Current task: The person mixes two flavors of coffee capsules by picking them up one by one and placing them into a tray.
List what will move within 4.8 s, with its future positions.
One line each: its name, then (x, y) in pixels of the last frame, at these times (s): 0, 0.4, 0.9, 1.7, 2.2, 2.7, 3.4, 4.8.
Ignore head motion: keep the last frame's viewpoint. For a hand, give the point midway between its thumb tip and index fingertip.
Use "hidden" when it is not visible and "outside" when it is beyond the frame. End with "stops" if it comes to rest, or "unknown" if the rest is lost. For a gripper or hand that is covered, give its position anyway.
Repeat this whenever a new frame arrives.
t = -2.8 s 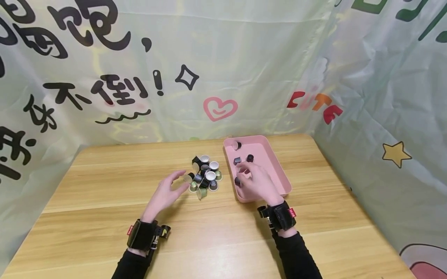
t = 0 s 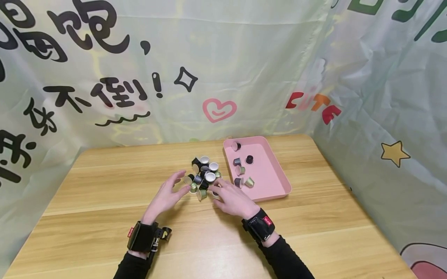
dark gray coffee capsule: (214, 192) (216, 195) (218, 199) (226, 174) (242, 149) (244, 152) (236, 155) (236, 155)
right hand: (213, 196) (217, 198) (220, 201) (227, 176) (243, 147) (252, 149) (247, 157) (251, 163)

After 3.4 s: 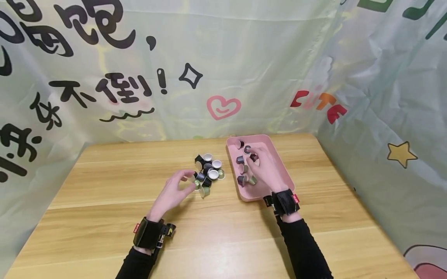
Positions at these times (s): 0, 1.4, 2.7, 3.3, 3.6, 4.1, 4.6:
pink plastic tray: (259, 167) (259, 167) (259, 167) (251, 175) stops
green coffee capsule: (205, 191) hidden (195, 198) (200, 194) (211, 187) (234, 171) (243, 152)
left hand: (197, 181) (213, 201) (202, 204) (209, 197) (220, 190) (241, 172) (215, 174)
right hand: (251, 155) (255, 162) (290, 176) (285, 184) (283, 178) (283, 167) (277, 164)

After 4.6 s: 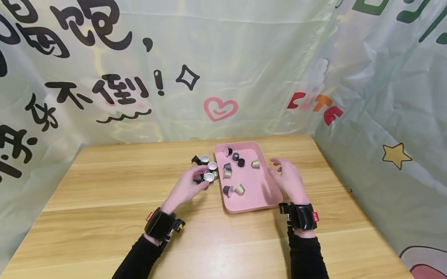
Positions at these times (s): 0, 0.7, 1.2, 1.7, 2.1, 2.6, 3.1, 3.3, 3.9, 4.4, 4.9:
green coffee capsule: (193, 186) (193, 186) (193, 186) (193, 186) (194, 188) (192, 192) (189, 197) (189, 198) (191, 196) (191, 192) (196, 184)
left hand: (212, 175) (185, 179) (195, 188) (196, 191) (197, 192) (195, 194) (194, 200) (193, 200) (195, 200) (197, 196) (203, 188)
right hand: (274, 165) (256, 167) (257, 166) stops

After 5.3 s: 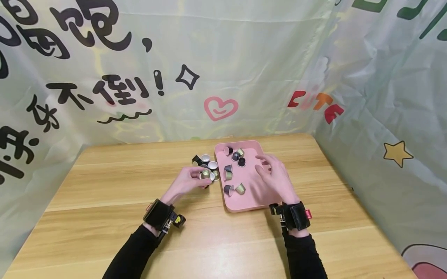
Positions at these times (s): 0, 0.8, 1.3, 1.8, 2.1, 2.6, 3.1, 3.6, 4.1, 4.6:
green coffee capsule: (205, 175) (215, 158) (220, 154) (223, 163) stops
left hand: (212, 178) (223, 162) (222, 159) (221, 154) (205, 160) (186, 169) (182, 171) stops
right hand: (260, 162) (259, 162) (259, 162) (260, 162) (258, 162) (246, 159) (232, 150) (217, 146) (210, 150) (209, 156)

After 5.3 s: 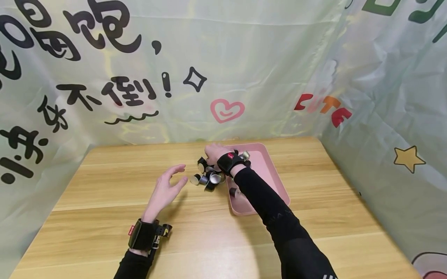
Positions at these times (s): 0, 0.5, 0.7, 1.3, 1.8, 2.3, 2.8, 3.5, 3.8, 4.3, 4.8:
dark gray coffee capsule: (210, 161) (211, 161) (211, 161) (217, 148) (239, 143) (256, 156) (258, 161) (262, 163) stops
right hand: (213, 161) (213, 161) (212, 161) (217, 151) (238, 149) (256, 158) (255, 160) (255, 156) (255, 157) (255, 160) (257, 164)

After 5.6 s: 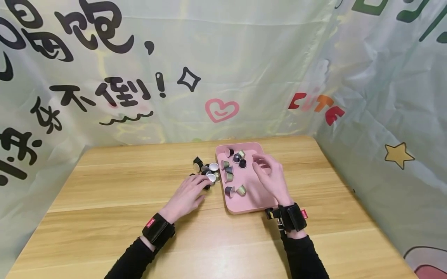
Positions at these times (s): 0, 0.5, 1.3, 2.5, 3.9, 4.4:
black coffee capsule: (207, 187) (207, 188) (207, 187) (203, 192) (220, 177) (227, 174)
left hand: (212, 191) (212, 191) (211, 191) (211, 194) (228, 180) (234, 175)

